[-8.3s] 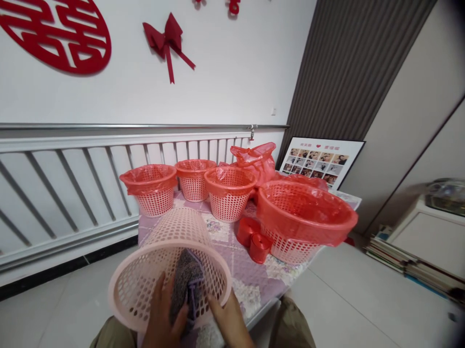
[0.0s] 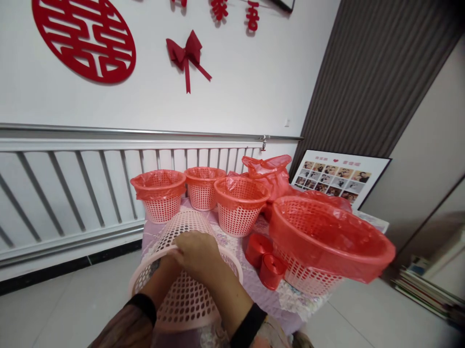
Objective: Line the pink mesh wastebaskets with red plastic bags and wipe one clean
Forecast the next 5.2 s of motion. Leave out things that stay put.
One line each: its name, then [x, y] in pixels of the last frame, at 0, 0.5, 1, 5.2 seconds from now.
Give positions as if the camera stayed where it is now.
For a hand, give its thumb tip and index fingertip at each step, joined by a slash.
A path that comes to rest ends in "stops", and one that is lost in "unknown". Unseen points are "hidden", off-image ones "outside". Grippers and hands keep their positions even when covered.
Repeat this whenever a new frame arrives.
pale pink mesh wastebasket: [187, 267] [185, 268] [167, 269] [171, 276]
gray cleaning cloth: hidden [156, 294] [167, 293] [173, 274]
right hand: [168, 251]/[178, 250] [162, 253]/[174, 249] [203, 258]/[209, 231] [200, 258]/[190, 248]

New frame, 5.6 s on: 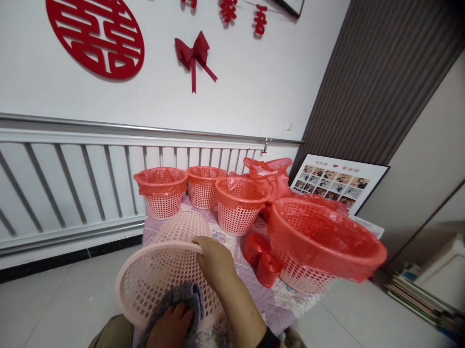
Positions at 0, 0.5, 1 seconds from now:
gray cleaning cloth: [177, 304] [168, 284] [162, 266]
left hand: [174, 332]/[192, 310] [191, 249]/[190, 245] [184, 267]/[186, 259]

